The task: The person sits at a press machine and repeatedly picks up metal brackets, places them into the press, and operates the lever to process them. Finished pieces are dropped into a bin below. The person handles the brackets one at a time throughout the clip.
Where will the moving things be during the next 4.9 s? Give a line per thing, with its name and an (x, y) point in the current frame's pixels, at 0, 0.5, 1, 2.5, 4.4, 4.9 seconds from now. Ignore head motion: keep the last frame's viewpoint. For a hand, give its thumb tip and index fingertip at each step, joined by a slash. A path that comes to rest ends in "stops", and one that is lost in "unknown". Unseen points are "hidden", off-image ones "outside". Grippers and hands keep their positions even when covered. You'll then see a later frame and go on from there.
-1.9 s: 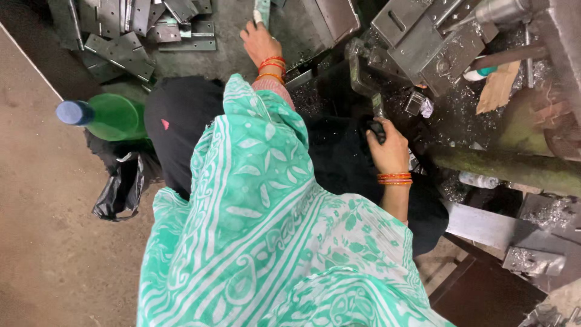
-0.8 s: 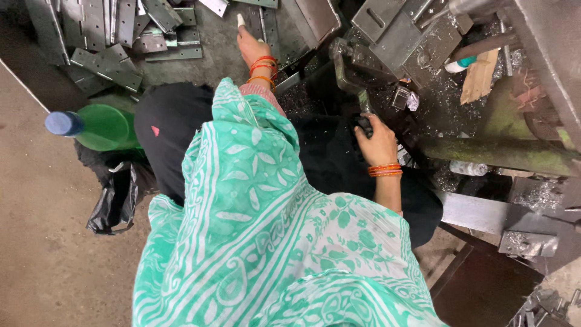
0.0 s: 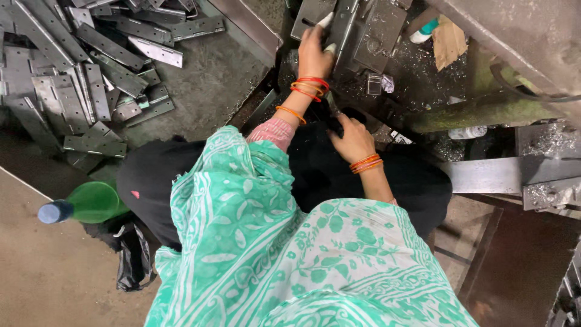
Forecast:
bent metal lever with black grip: (330, 100) (331, 102) (333, 100) (336, 98) (331, 110) (329, 114)
steel hinge bracket: (344, 27) (344, 45) (356, 37) (358, 28) hidden hidden
left hand: (334, 42)/(325, 17) (335, 91)/(329, 67) (335, 60)/(337, 47) (344, 42)/(343, 32) unknown
right hand: (329, 133)/(336, 115) (329, 133)/(336, 115) (333, 132)/(340, 113) (338, 128)/(345, 114) (326, 144)/(331, 131) (326, 144)/(331, 128)

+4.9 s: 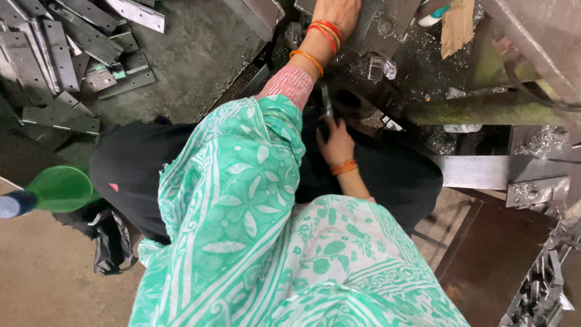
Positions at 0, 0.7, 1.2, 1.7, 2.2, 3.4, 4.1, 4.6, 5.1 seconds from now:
bent metal lever with black grip: (325, 98) (328, 86) (326, 86) (330, 87) (330, 87) (329, 86) (331, 84) (335, 85) (336, 89)
steel hinge bracket: hidden outside (353, 7) (353, 45) (352, 21) (364, 8) (361, 12) (366, 16) (370, 20)
right hand: (319, 129)/(326, 113) (324, 118)/(331, 105) (321, 118)/(330, 101) (373, 66)/(383, 53) (350, 64)/(353, 43) (325, 122)/(335, 103) (328, 118)/(338, 102) (332, 114)/(341, 100) (331, 119)/(341, 103)

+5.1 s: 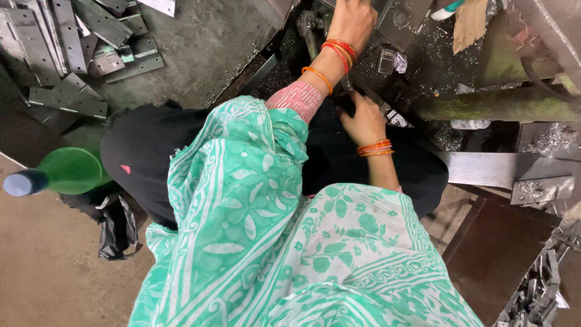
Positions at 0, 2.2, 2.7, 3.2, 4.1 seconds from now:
bent metal lever with black grip: (345, 82) (341, 71) (343, 66) (344, 66) (329, 65)
steel hinge bracket: (383, 11) hidden outside stops
right hand: (338, 112)/(349, 96) (341, 110)/(350, 93) (356, 108)/(359, 91) (353, 110)/(357, 93) (334, 107)/(340, 91)

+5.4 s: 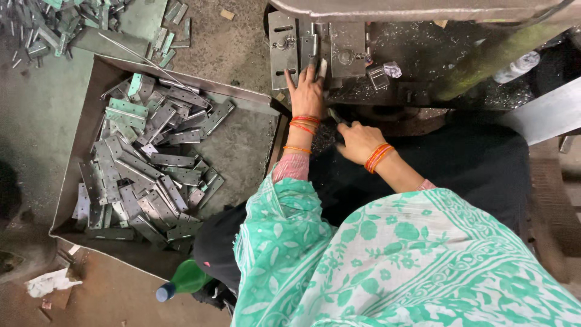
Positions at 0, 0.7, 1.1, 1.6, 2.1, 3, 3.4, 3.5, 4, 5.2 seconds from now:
bent metal lever with black grip: (333, 114) (335, 117) (337, 125) (336, 113) (338, 123) (328, 122) (323, 117) (321, 117) (320, 108) (330, 115)
steel hinge bracket: (312, 47) (314, 49) (316, 46) (318, 36) (318, 43) (306, 46) (302, 66) (301, 65) (297, 83) (320, 68)
left hand: (320, 89)/(321, 75) (315, 79)/(309, 69) (313, 75)/(309, 62) (320, 61)/(316, 53) (317, 69)/(314, 56) (307, 57)/(300, 48) (300, 106)/(297, 92) (298, 107)/(294, 92) (290, 98)/(288, 82) (325, 101)/(311, 82)
right hand: (340, 147)/(345, 132) (342, 151)/(346, 134) (347, 164)/(345, 146) (345, 146)/(348, 128) (346, 161)/(345, 143) (336, 157)/(336, 142) (324, 147)/(327, 133) (324, 146)/(326, 133) (321, 122)/(331, 97) (336, 136)/(335, 114)

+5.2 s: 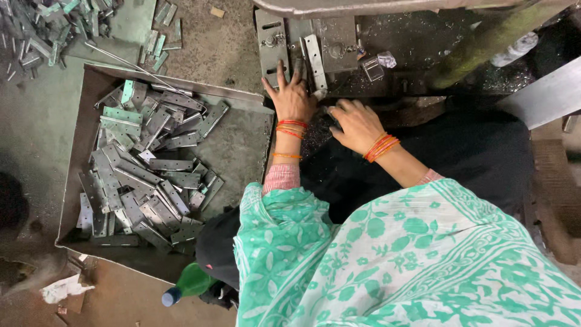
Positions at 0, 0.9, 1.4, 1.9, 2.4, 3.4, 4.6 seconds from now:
steel hinge bracket: (313, 64) (307, 52) (305, 41) (306, 40) (306, 38) (310, 26) (310, 26)
left hand: (320, 97)/(305, 78) (306, 80)/(301, 67) (304, 69)/(299, 58) (306, 55)/(301, 46) (303, 53)/(298, 38) (239, 98)/(224, 93) (249, 129)/(245, 115)
right hand: (333, 131)/(331, 109) (340, 153)/(342, 135) (343, 160)/(341, 142) (342, 158)/(340, 139) (336, 147)/(340, 131) (354, 135)/(354, 117) (345, 133)/(347, 120)

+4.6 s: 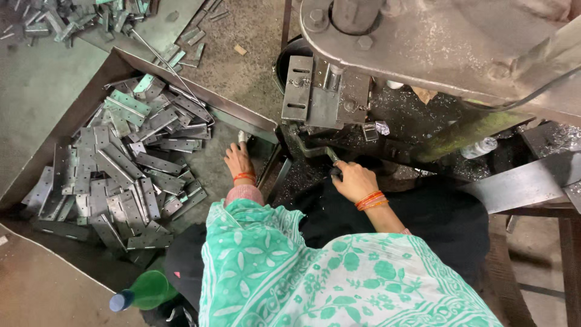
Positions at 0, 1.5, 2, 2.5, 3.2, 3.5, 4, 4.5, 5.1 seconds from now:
steel hinge bracket: (248, 143) hidden hidden hidden (315, 107) (321, 106) (325, 98) (323, 94) (326, 92)

